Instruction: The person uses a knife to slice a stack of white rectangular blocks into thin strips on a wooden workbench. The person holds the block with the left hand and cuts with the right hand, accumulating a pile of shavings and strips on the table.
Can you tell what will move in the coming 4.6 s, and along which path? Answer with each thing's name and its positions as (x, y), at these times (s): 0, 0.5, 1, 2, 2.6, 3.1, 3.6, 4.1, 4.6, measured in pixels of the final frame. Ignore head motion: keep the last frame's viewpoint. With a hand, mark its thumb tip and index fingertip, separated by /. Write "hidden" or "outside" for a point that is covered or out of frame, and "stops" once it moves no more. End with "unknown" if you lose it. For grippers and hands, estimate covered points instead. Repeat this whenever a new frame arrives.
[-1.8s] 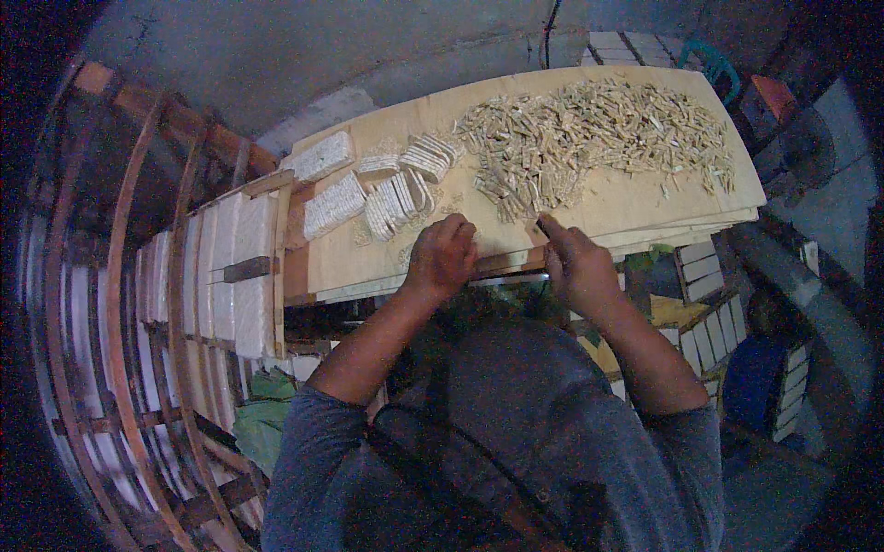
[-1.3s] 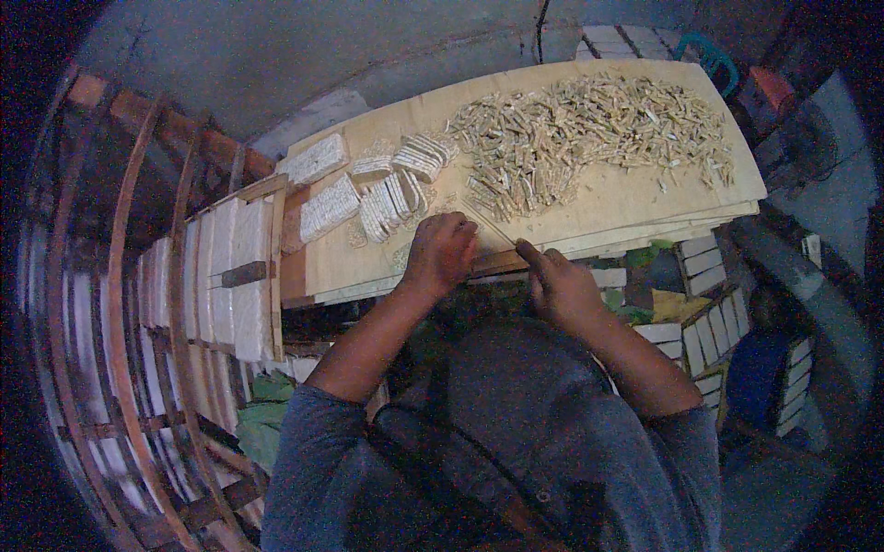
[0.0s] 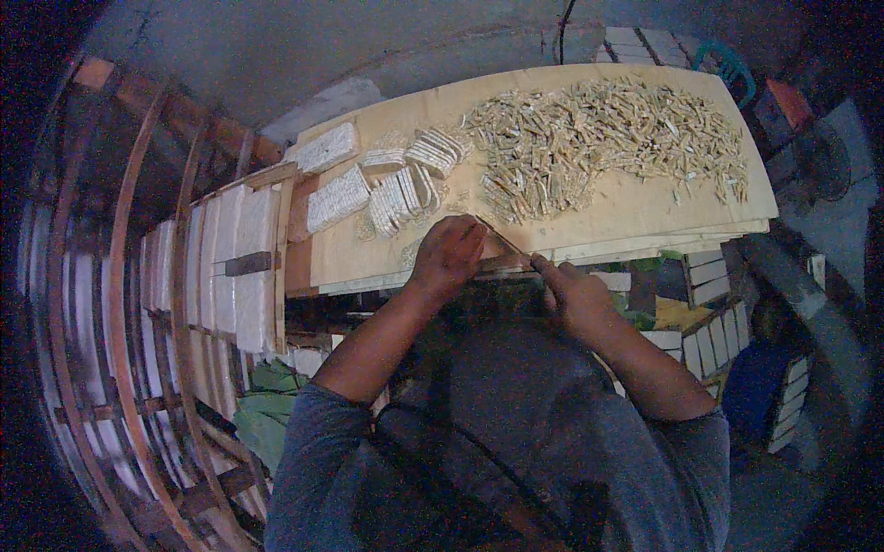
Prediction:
kitchen knife: (514, 247) (496, 233) (538, 225) (496, 274) (513, 232) (514, 232) (514, 234) (505, 244) (502, 241)
small stack of white tempeh slices: hidden hidden hidden (440, 248) (469, 235) (473, 231) (474, 229) (486, 240) hidden
left hand: (477, 245)/(481, 228) (475, 245)/(481, 227) (477, 241)/(479, 227) (433, 266)/(418, 233) (469, 254)/(455, 217) (470, 252)/(458, 216) (480, 242)/(471, 213) (481, 242)/(482, 229) (480, 241)/(478, 230)
right hand: (551, 295)/(534, 253) (531, 282)/(516, 240) (559, 272)/(552, 236) (544, 298)/(523, 274) (548, 270)/(534, 239) (545, 276)/(534, 243) (542, 277)/(531, 242) (534, 289)/(522, 250) (532, 289)/(517, 248)

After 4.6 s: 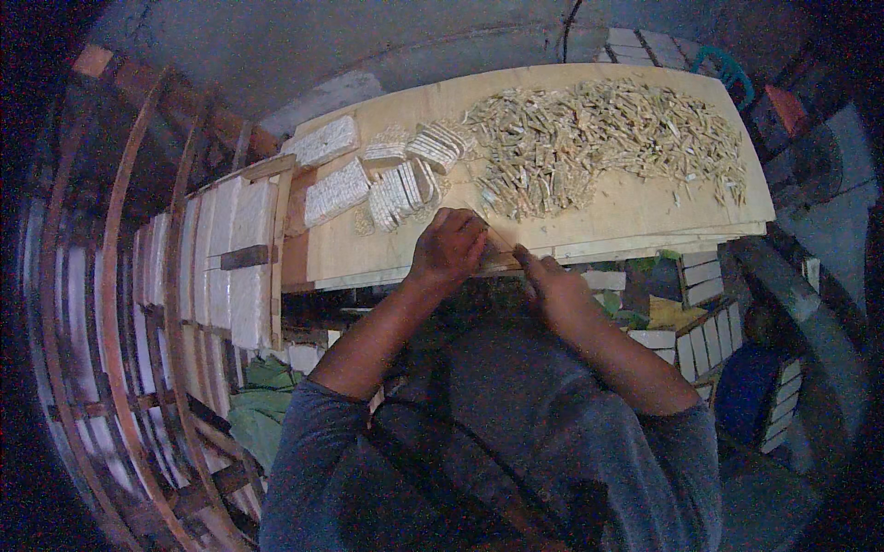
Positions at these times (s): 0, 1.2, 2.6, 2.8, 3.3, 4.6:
kitchen knife: (503, 239) (505, 239) (505, 253) (487, 242) (484, 245) (502, 243)
left hand: (481, 238)/(479, 227) (476, 243)/(476, 231) (470, 247)/(468, 237) (469, 248)/(469, 239) (468, 249)/(466, 240) (471, 244)/(461, 221)
right hand: (532, 287)/(518, 246) (534, 290)/(524, 250) (542, 305)/(523, 260) (521, 292)/(500, 250) (520, 292)/(500, 254) (536, 283)/(519, 248)

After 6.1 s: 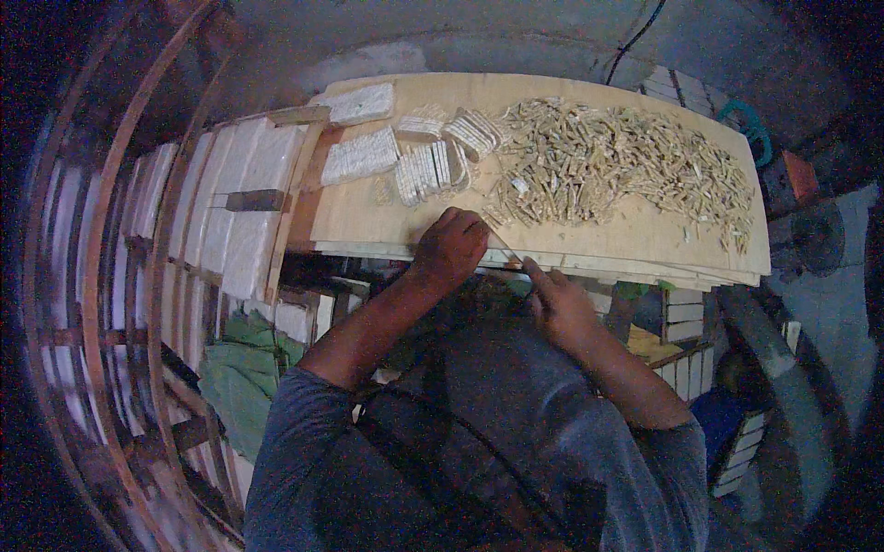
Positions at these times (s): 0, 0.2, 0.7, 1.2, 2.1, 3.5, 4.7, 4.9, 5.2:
kitchen knife: (511, 250) (516, 250) (514, 256) (508, 256) (652, 184) (710, 325) (705, 271) (716, 322) (708, 323)
left hand: (481, 242)/(483, 231) (480, 246)/(479, 233) (479, 241)/(477, 234) (471, 247)/(471, 236) (570, 233)/(586, 191) (671, 121)/(678, 103) (457, 162)/(484, 128) stops
right hand: (536, 298)/(525, 259) (545, 303)/(535, 263) (544, 303)/(534, 265) (537, 302)/(527, 264) (658, 229)/(665, 203) (693, 360)/(707, 347) (680, 314)/(686, 300) (688, 356)/(692, 346) (679, 355)/(687, 346)

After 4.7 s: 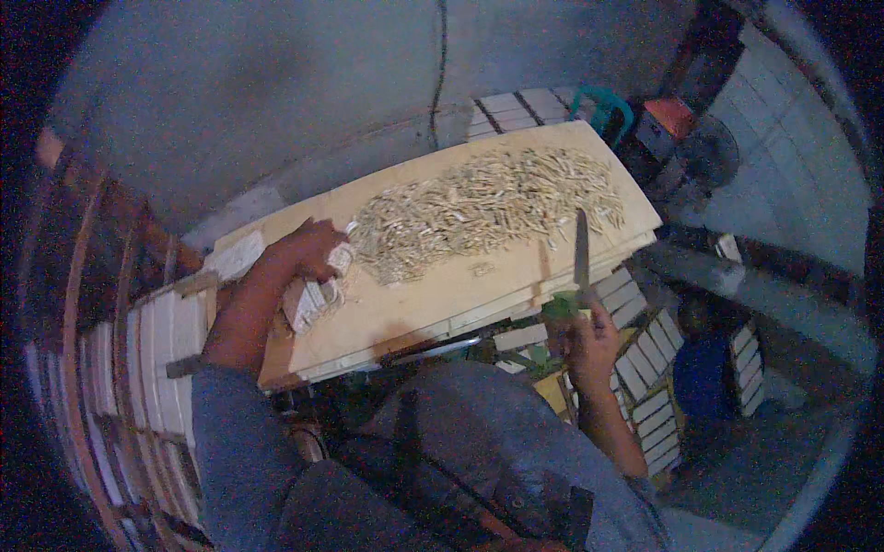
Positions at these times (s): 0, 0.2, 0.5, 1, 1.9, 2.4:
kitchen knife: (583, 265) (622, 299) (618, 303) (623, 284) (563, 254) (558, 259)
stack of white tempeh slices: (336, 257) (338, 257) (335, 258) (264, 234) (259, 342) (263, 344)
left hand: (333, 279)/(345, 239) (329, 277)/(341, 242) (328, 278)/(341, 242) (273, 239)/(259, 224) (292, 352)/(268, 345) (290, 356)/(274, 345)
right hand: (577, 315)/(579, 298) (610, 343)/(611, 332) (603, 346)/(610, 333) (612, 328)/(619, 317) (569, 306)/(570, 293) (565, 311)/(567, 296)

